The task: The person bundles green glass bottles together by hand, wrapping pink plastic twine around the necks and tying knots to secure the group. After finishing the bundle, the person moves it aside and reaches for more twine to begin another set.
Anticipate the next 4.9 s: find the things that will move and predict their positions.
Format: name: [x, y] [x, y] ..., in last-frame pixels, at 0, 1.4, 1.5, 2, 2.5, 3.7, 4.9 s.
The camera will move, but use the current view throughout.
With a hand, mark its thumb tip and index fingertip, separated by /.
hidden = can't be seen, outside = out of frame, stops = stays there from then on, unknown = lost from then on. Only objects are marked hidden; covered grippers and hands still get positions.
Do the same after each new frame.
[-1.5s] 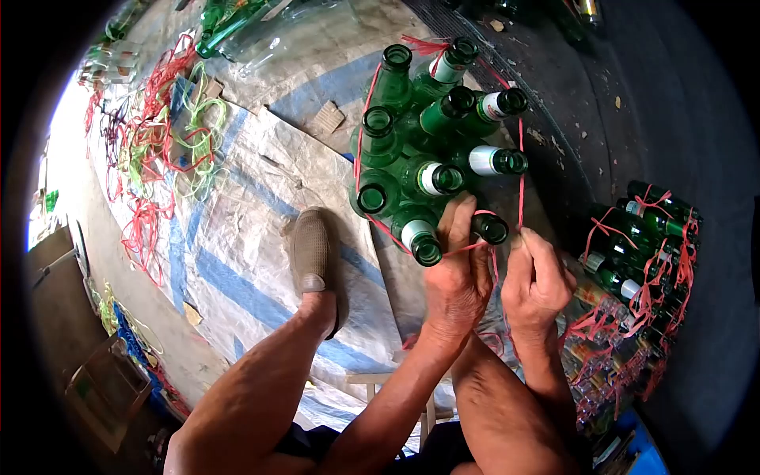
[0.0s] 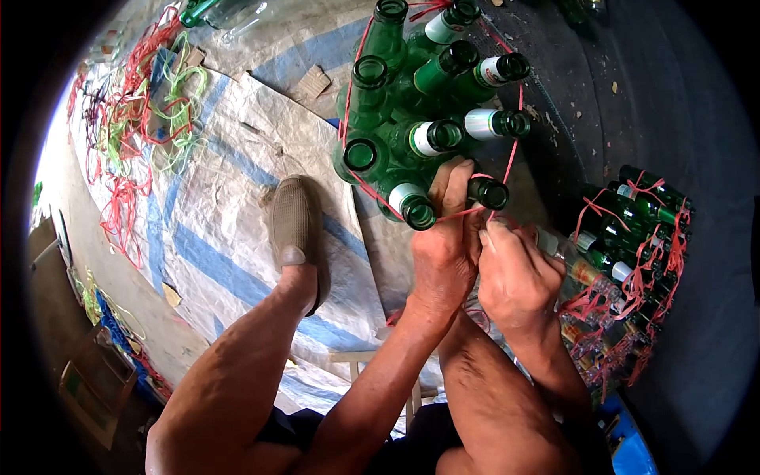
pink plastic twine: [490, 215] [478, 263] [464, 209] [479, 204] [483, 200] [489, 202] [466, 207]
left hand: [475, 203]/[468, 165] [478, 219]/[471, 185] [477, 213]/[472, 181] [474, 205]/[470, 167] [472, 207]/[468, 167] [474, 204]/[466, 166] [463, 224]/[464, 213]
right hand: [493, 235]/[494, 222] [473, 197]/[458, 186] [476, 183]/[468, 179] [480, 160]/[501, 162] [488, 155]/[504, 157] [507, 212]/[504, 216] [463, 290]/[463, 290]

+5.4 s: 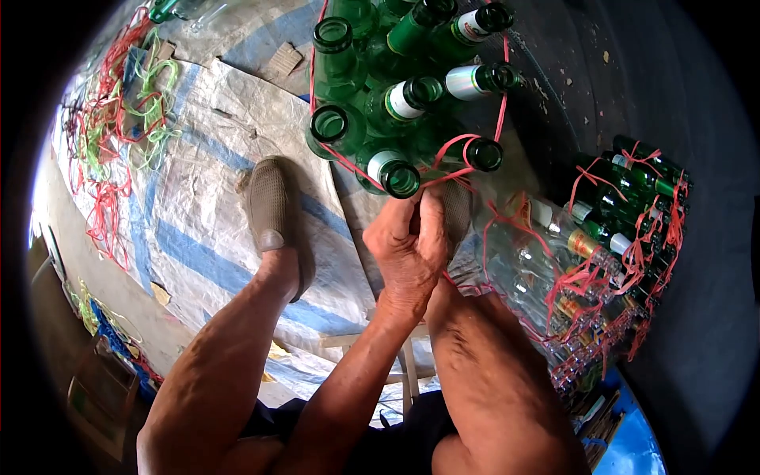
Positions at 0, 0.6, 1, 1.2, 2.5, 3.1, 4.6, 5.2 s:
bundle of green glass bottles: [405, 74] [405, 74] [405, 74] [405, 74] [405, 74] [405, 74] [389, 75] [392, 75]
pink plastic twine: [444, 176] [432, 184] [389, 194] [389, 195] [437, 154] [444, 139] [413, 147] [430, 169]
left hand: [429, 188]/[430, 184] [414, 189]/[416, 185] [417, 189]/[412, 185] [417, 187]/[412, 185] [427, 182]/[441, 177] [438, 181]/[445, 186] [420, 189]/[433, 185] [421, 224]/[424, 213]
right hand: [475, 319]/[466, 301] [474, 169]/[448, 153] [446, 160]/[444, 163] [439, 162]/[438, 161] [463, 114]/[461, 96] [480, 88]/[478, 56] [411, 101]/[382, 70] [468, 188]/[431, 81]

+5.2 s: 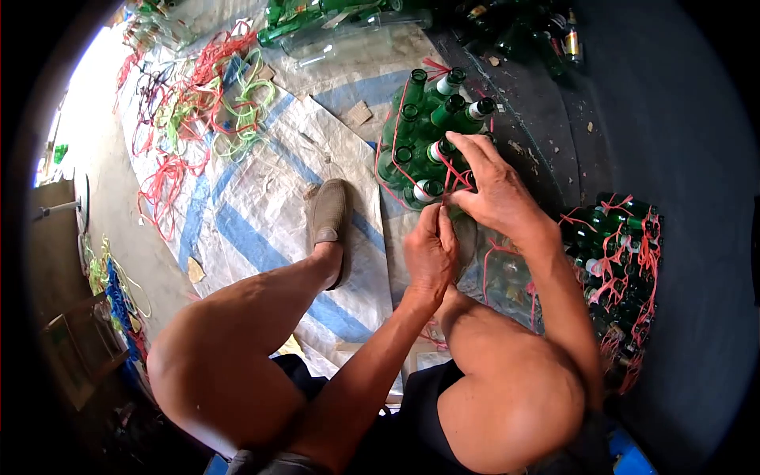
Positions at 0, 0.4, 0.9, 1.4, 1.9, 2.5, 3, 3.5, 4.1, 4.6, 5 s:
bundle of green glass bottles: [435, 134] [439, 140] [444, 140] [441, 139] [439, 144] [432, 143] [425, 140] [418, 137] stops
pink plastic twine: [450, 180] [450, 186] [456, 177] [446, 173] [442, 173] [418, 181] [411, 184] [408, 178] [412, 176] [416, 174] [433, 171]
left hand: [443, 209]/[445, 206] [442, 210]/[439, 219] [445, 194]/[429, 199] [423, 164]/[413, 166] [414, 173]/[409, 171] [406, 190]/[401, 188] [404, 184]/[399, 184] [404, 176]/[400, 183] [402, 172]/[397, 183] [406, 171]/[403, 182] [415, 172]/[412, 183]
right hand: [468, 185]/[454, 133] [460, 185]/[451, 136] [457, 189]/[450, 138] [452, 186]/[448, 142] [451, 186]/[449, 140] [448, 185]/[444, 139] [448, 170]/[429, 157] [435, 168]/[405, 174] [437, 167]/[420, 168] [441, 165]/[438, 158] [460, 158]/[468, 153]

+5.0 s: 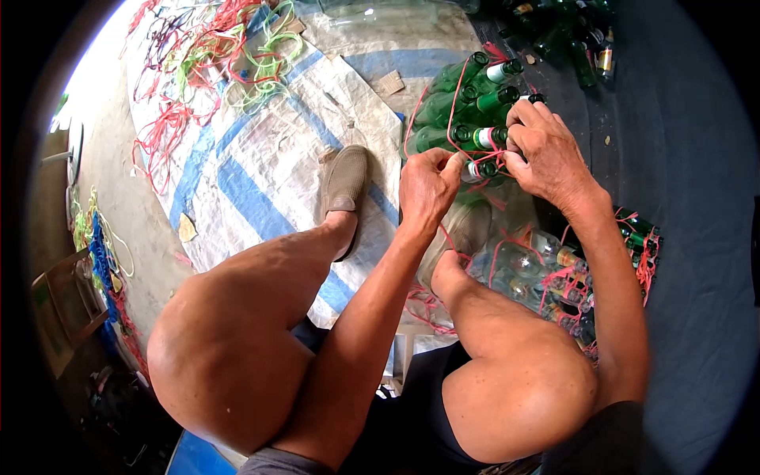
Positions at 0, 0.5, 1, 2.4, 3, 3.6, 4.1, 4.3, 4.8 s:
bundle of green glass bottles: [467, 119] [467, 119] [467, 119] [487, 126] [495, 128] [498, 126] [496, 127] [497, 127] [489, 127]
pink plastic twine: [482, 156] [490, 150] [488, 146] [464, 152] [470, 148] [469, 144] [461, 143] [461, 144] [455, 148]
left hand: [461, 153]/[452, 162] [464, 154]/[459, 166] [464, 156]/[463, 163] [449, 149]/[444, 150] [454, 144]/[448, 140] [464, 115]/[458, 117] [449, 115]/[449, 114] [446, 113]/[435, 100] [445, 125]/[437, 128]
right hand: [514, 149]/[524, 146] [522, 135]/[527, 130] [515, 124]/[520, 123] [473, 169]/[488, 147] [475, 178]/[485, 160] [475, 177]/[486, 159] [477, 178]/[486, 160] [479, 179]/[490, 158] [471, 173]/[483, 163]

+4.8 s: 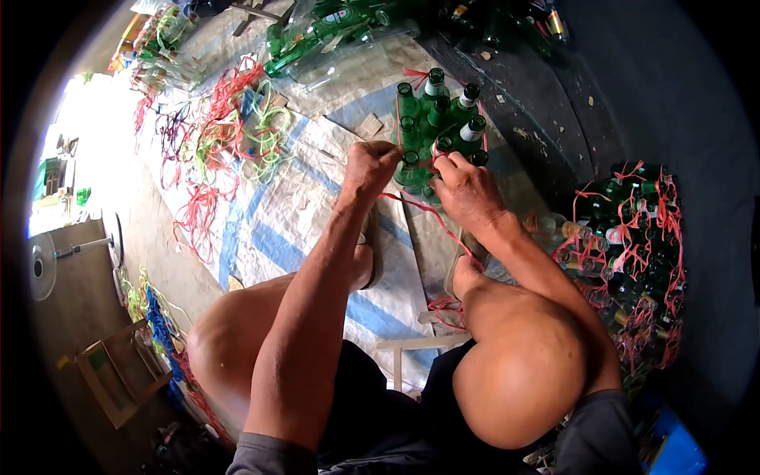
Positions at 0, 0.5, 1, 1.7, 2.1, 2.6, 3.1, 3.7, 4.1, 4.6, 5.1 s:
bundle of green glass bottles: [437, 135] [433, 150] [430, 162] [429, 164] [427, 164] [425, 166] [417, 167] [418, 157] stops
pink plastic twine: [419, 164] [436, 186] [432, 198] [430, 198] [429, 198] [431, 201] [430, 200] [428, 195] [429, 194] [433, 192] [440, 187]
left hand: [402, 148]/[400, 153] [414, 178]/[412, 183] [436, 204]/[433, 205] [430, 199]/[429, 198] [429, 198]/[428, 197] [425, 199]/[426, 196] [422, 199]/[424, 198] [423, 190]/[419, 194] [423, 190]/[417, 196] [428, 182]/[424, 195] [433, 184]/[429, 196]
right hand: [435, 180]/[440, 168] [457, 196]/[456, 187] [483, 202]/[476, 192] [474, 207]/[473, 188] [475, 205]/[472, 182] [474, 204]/[474, 188] [456, 180]/[439, 172] [440, 188]/[427, 193] [444, 188]/[431, 190] [445, 185]/[440, 181] [460, 179]/[463, 171]

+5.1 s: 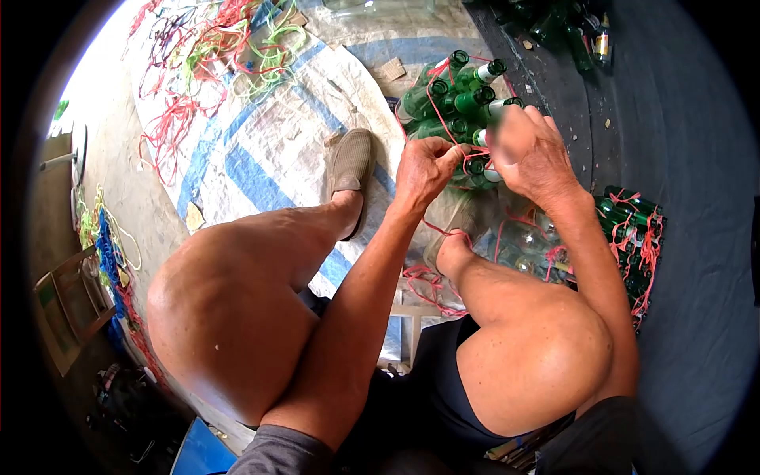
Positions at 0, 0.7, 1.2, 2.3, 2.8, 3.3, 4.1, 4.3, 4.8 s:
bundle of green glass bottles: [457, 115] [457, 115] [457, 115] [469, 118] [471, 116] [471, 116] [483, 121] [483, 121] [494, 120]
pink plastic twine: [475, 153] [488, 147] [485, 143] [462, 141] [462, 143] [464, 144] [489, 162] [489, 163] [500, 158]
left hand: [467, 147]/[454, 159] [468, 146]/[458, 160] [467, 145]/[459, 160] [447, 137]/[433, 122] [445, 138]/[439, 117] [450, 146]/[444, 130] [485, 166]/[473, 155] [485, 166]/[472, 158] [497, 157]/[483, 158]
right hand: [501, 152]/[508, 146] [519, 137]/[523, 135] [513, 123]/[517, 123] [493, 170]/[506, 157] [499, 174]/[509, 160] [514, 171]/[519, 153] [539, 160]/[540, 136] [504, 172]/[514, 139] [503, 169]/[510, 143]

